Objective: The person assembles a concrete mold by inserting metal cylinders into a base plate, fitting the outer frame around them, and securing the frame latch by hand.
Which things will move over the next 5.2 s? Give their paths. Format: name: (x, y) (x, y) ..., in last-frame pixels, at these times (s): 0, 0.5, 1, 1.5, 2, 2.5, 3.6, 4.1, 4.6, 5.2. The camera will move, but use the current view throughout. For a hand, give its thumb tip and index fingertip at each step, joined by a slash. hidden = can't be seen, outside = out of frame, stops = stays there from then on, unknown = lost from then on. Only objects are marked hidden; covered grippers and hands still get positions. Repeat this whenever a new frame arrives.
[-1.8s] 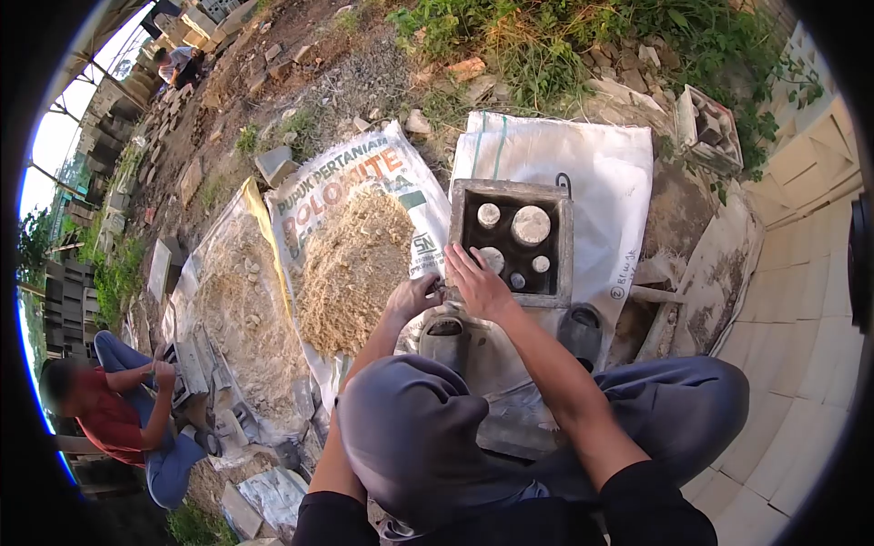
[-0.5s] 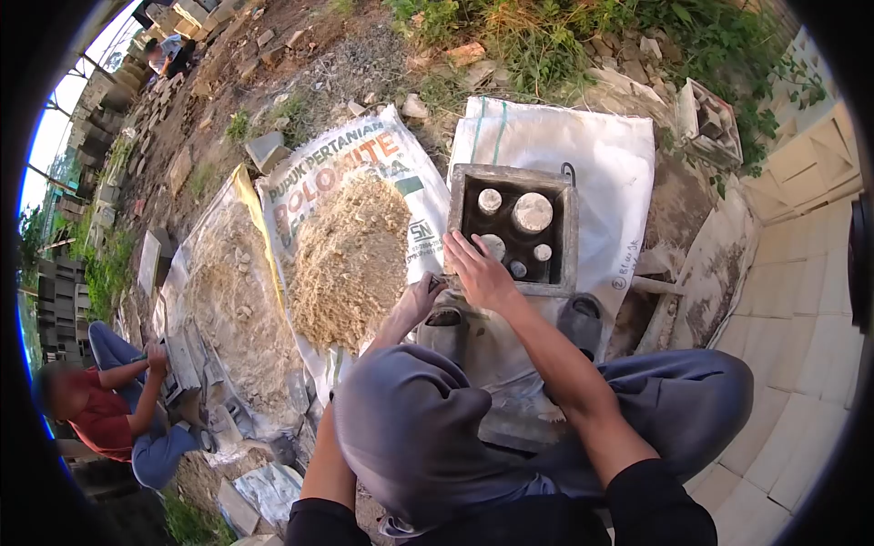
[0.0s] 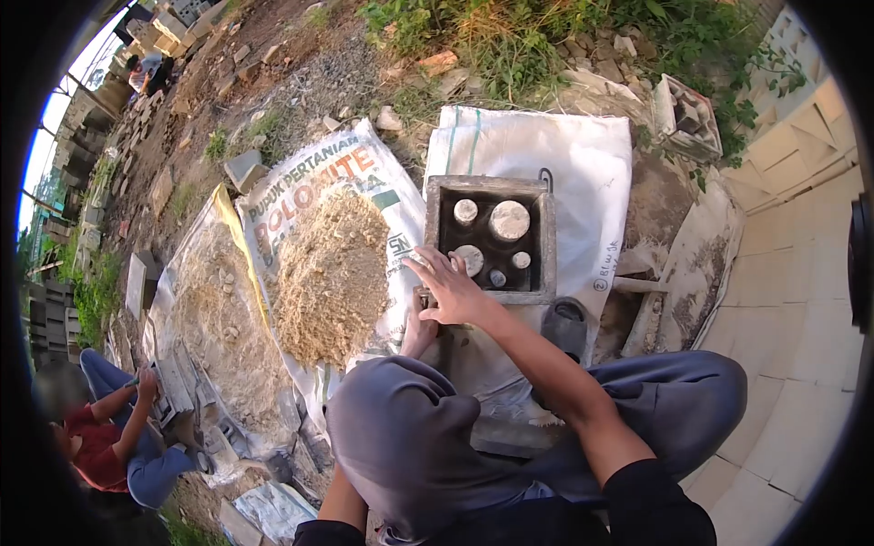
left hand: (435, 304)/(429, 286) (432, 295)/(430, 288) (435, 298)/(431, 299) (434, 305)/(440, 301) (423, 303)/(431, 303) (421, 295)/(423, 297) (436, 303)/(416, 302) (436, 303)/(439, 300) (426, 303)/(429, 305) (437, 299)/(441, 304)
right hand: (425, 309)/(411, 260) (546, 240)/(547, 241) (541, 243)/(561, 226) (444, 297)/(441, 262) (440, 300)/(435, 265) unknown

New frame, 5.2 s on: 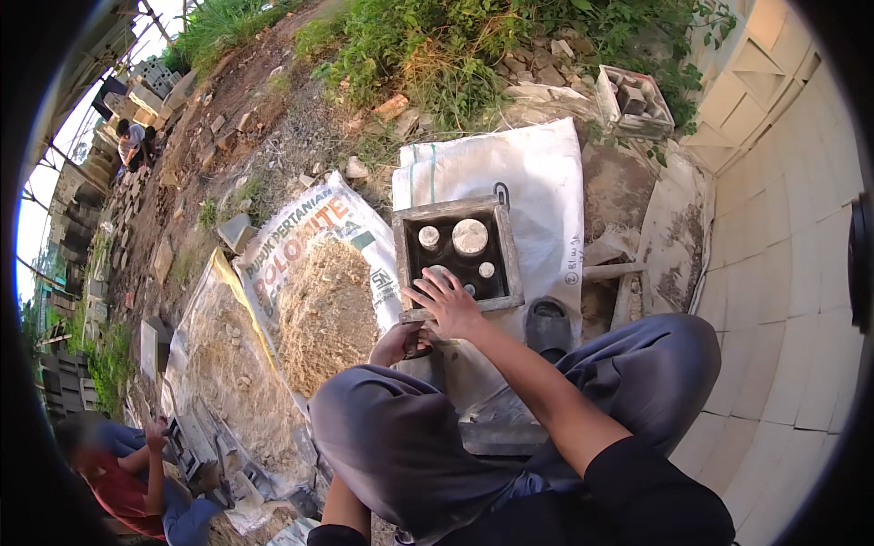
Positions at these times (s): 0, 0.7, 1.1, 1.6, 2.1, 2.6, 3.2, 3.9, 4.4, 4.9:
left hand: (419, 320)/(424, 324) (441, 223)/(424, 209) (475, 203)/(464, 205) (472, 197)/(466, 208) (463, 195)/(462, 199) (404, 202)/(411, 216) (403, 204)/(411, 214) (403, 204)/(412, 216) (404, 205)/(411, 219) (406, 203)/(415, 210)
right hand: (426, 321)/(406, 287) (506, 182)/(513, 190) (488, 182)/(485, 188) (492, 175)/(492, 186) (495, 185)/(495, 192) (485, 174)/(496, 184) (483, 176)/(482, 186) (485, 181)/(484, 188) (494, 173)/(493, 190) (511, 217)/(507, 219)

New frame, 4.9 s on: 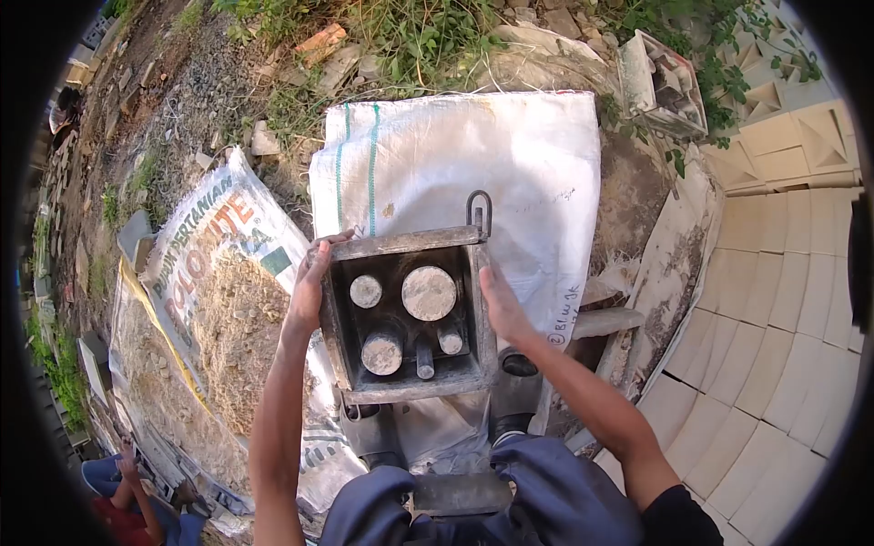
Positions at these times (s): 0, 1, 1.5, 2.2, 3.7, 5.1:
square metal mold with cylinder cores: (406, 315) (406, 318) (404, 321) (406, 317) (405, 334) (405, 334)
left hand: (327, 240)/(344, 239) (336, 237)/(346, 248) (394, 308)/(394, 273) (390, 294)/(377, 274) (371, 413)/(353, 399) (360, 406)/(358, 398)
right hand: (493, 264)/(483, 249) (478, 273)/(481, 290) (448, 356)/(458, 327) (451, 342)/(456, 336) (370, 411)/(367, 396) (370, 406)/(367, 396)

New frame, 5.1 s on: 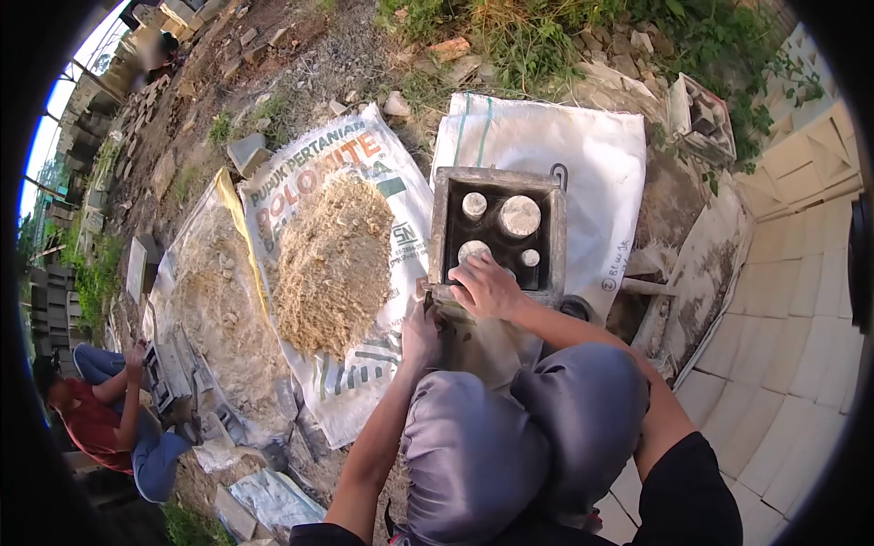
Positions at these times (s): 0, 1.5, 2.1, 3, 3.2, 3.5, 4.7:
left hand: (435, 308)/(433, 307) (424, 194)/(428, 196) (430, 191)/(447, 195) (483, 196)/(456, 158) (490, 209)/(461, 159) (503, 210)/(479, 159) (443, 163)/(454, 169)
right hand: (454, 290)/(455, 278) (564, 233)/(558, 231) (563, 225)/(557, 232) (568, 208)/(572, 201) (572, 198)/(570, 198) (577, 202)/(570, 195) (564, 260)/(553, 276)

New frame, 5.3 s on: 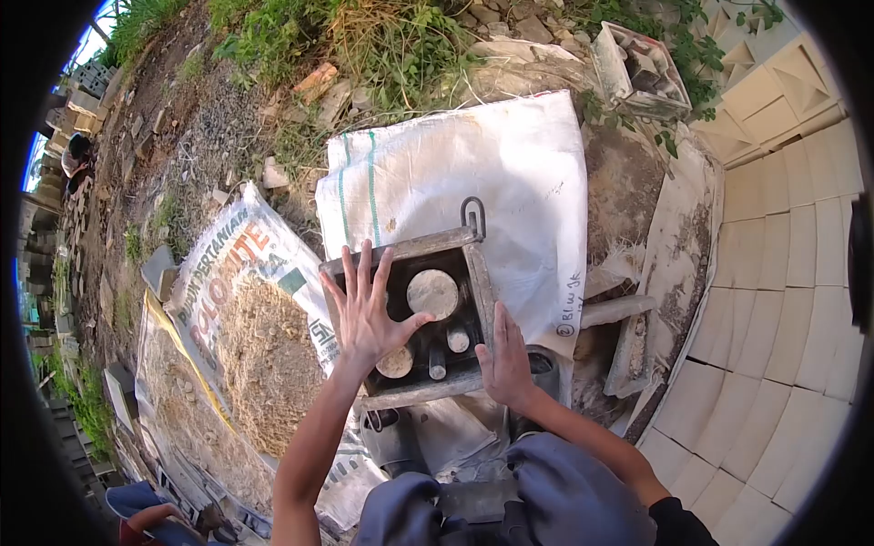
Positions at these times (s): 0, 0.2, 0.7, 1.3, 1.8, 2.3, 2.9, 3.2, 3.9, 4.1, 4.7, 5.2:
left hand: (433, 318)/(386, 248) (496, 293)/(439, 225) (491, 275)/(446, 224) (489, 276)/(447, 226) (488, 276)/(445, 227) (488, 275)/(445, 226) (486, 274)/(448, 228) (486, 274)/(448, 228) (389, 288)/(373, 263) (317, 351)/(317, 342) (344, 320)/(353, 315) (334, 326)/(343, 310)
right hand: (482, 346)/(504, 305) (482, 347)/(504, 305) (485, 190)/(453, 199) (462, 186)/(450, 198) (444, 186)/(450, 210) (440, 212)/(459, 213) (449, 185)/(450, 200) (443, 184)/(461, 202) (480, 154)/(497, 155) (457, 304)/(488, 311) (420, 380)/(419, 379) (415, 369)/(405, 376)

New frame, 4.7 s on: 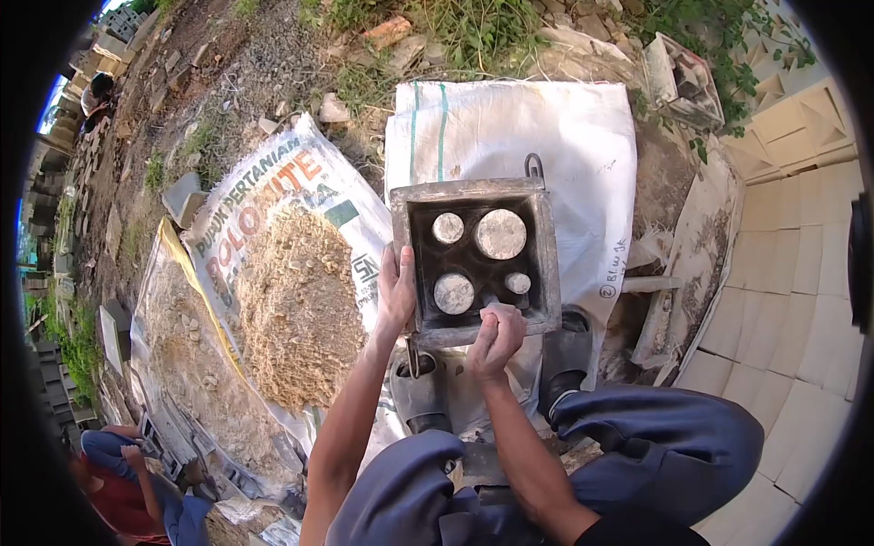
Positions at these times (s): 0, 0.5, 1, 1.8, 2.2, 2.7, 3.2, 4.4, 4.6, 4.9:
left hand: (406, 250)/(411, 249) (401, 251)/(406, 240) (399, 253)/(407, 246) (383, 322)/(392, 315) (422, 348)/(411, 340) (412, 352)/(418, 352) (421, 343)/(411, 334) (419, 346)/(413, 341) (418, 327)/(405, 318) (419, 337)/(401, 331)
right hand: (488, 313)/(485, 312) (483, 302)/(466, 312) (418, 353)/(407, 309) (424, 353)/(403, 313) stops

